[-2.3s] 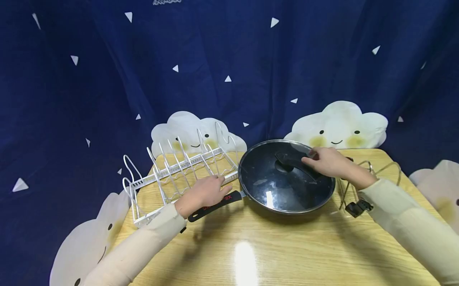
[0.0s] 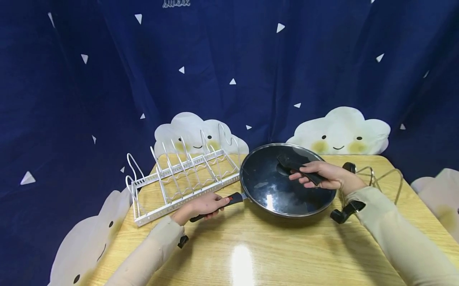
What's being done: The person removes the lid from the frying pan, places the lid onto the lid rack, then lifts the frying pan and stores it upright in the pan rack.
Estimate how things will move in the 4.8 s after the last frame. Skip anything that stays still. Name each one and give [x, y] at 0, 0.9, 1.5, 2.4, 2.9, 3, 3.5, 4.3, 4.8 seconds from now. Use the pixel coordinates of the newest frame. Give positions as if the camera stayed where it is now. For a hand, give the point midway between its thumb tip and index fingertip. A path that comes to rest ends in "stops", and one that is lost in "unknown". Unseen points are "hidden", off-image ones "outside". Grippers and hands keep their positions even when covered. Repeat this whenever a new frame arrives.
glass pan lid with black handle: [288, 178] [288, 178] [289, 173] [304, 159] [320, 154] [325, 153] [349, 149] [382, 146] [397, 140]
left hand: [227, 207] [228, 206] [227, 207] [227, 196] [246, 175] [251, 171] [274, 163] [303, 167] [322, 168]
right hand: [299, 171] [297, 170] [298, 167] [310, 160] [325, 157] [328, 157] [346, 156] [369, 158] [381, 155]

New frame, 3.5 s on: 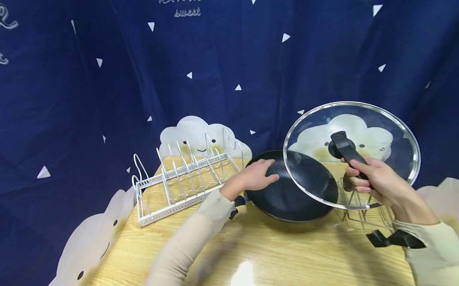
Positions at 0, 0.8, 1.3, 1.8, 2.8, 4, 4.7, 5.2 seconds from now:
glass pan lid with black handle: [351, 155] [384, 152] [398, 147] [411, 144] [428, 146] [415, 160] [409, 170] [403, 176]
left hand: [277, 167] [305, 172] [324, 173] [340, 178] [357, 177] [353, 184] stops
right hand: [348, 161] [371, 164] [382, 161] [392, 163] [401, 167] [385, 180] [377, 184] [372, 188]

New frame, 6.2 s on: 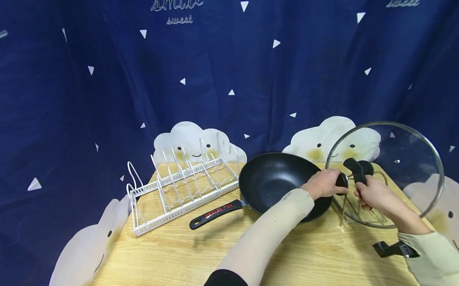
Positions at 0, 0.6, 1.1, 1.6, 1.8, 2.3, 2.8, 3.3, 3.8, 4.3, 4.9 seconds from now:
left hand: [345, 185] [346, 184] [347, 185] [346, 184] [346, 184] [346, 184] [321, 176] [286, 178] [252, 190] [226, 201] [218, 214]
right hand: [358, 185] [356, 185] [354, 183] [357, 184] [357, 185] [359, 186] [366, 177] [342, 179] [300, 204] [260, 223] [236, 218]

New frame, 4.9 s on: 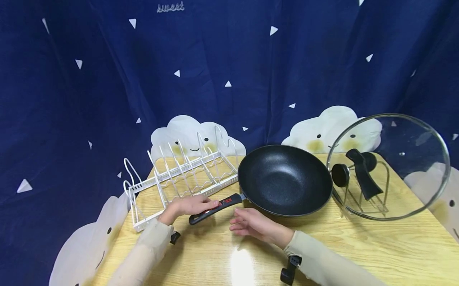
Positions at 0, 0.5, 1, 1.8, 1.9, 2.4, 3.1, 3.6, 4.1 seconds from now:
black frying pan: [284, 180] [284, 181] [282, 181] [284, 174] [284, 173] [283, 170] stops
left hand: [217, 209] [218, 214] [219, 216] [237, 221] [240, 222] [254, 225] [278, 232] [292, 234] [297, 231]
right hand: [235, 212] [233, 202] [233, 202] [245, 204] [246, 205] [255, 204] [266, 206] [272, 204] [275, 203]

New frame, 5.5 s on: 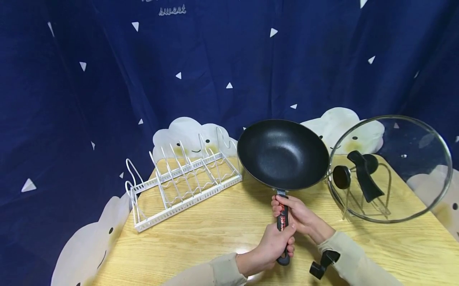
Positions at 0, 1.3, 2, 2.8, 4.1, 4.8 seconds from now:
black frying pan: [283, 156] [297, 129] [282, 122] [261, 115] [235, 115] [221, 123]
left hand: [297, 228] [297, 221] [291, 225] [281, 220] [264, 215] [257, 214]
right hand: [277, 198] [281, 184] [269, 187] [256, 188] [238, 186] [230, 188]

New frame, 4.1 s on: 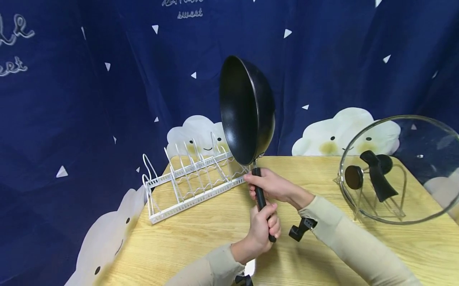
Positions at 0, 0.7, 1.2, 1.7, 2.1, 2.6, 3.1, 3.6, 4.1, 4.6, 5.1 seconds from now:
black frying pan: [247, 113] [234, 120] [227, 128] [227, 135] [227, 140] [227, 143] stops
right hand: [249, 182] [241, 183] [241, 186] [240, 188] [240, 191] [240, 190] [240, 188] [241, 187] [243, 189] [250, 191] unknown

